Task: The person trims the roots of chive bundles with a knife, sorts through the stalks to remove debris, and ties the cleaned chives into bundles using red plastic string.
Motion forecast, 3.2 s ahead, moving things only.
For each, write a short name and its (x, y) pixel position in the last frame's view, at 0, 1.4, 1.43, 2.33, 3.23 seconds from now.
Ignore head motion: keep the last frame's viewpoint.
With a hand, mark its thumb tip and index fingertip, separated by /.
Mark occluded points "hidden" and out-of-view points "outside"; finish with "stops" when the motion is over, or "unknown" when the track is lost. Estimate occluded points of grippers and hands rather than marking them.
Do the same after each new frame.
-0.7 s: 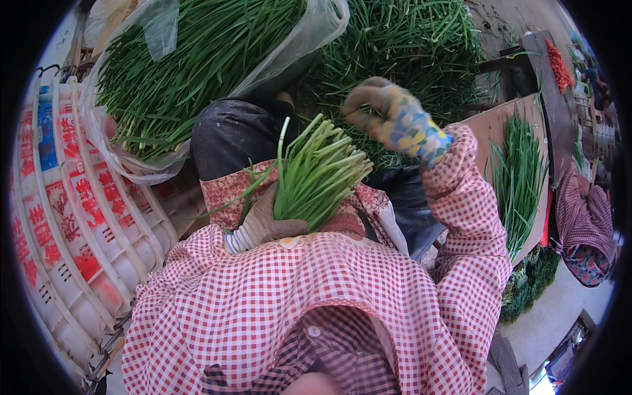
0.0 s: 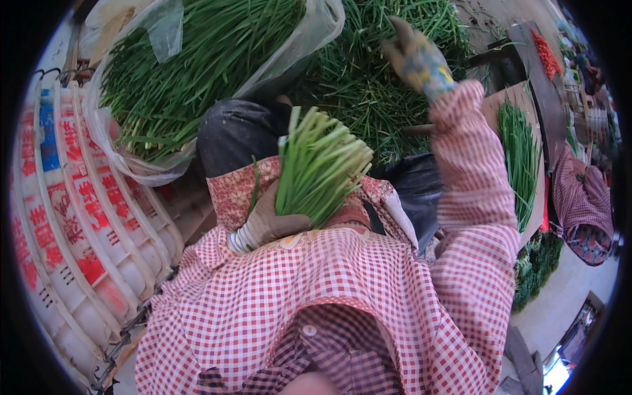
bunch of green chives: (318, 170) (364, 173) (362, 175) (343, 196) (330, 162)
left hand: (309, 224)/(305, 173) (355, 221)/(358, 120) (356, 222)/(361, 122) (329, 224)/(325, 185) (328, 216)/(309, 149)
right hand: (376, 66)/(381, 45) (381, 117)/(349, 116) (382, 118)/(348, 116) (328, 172)/(321, 168) (317, 205)/(362, 94)

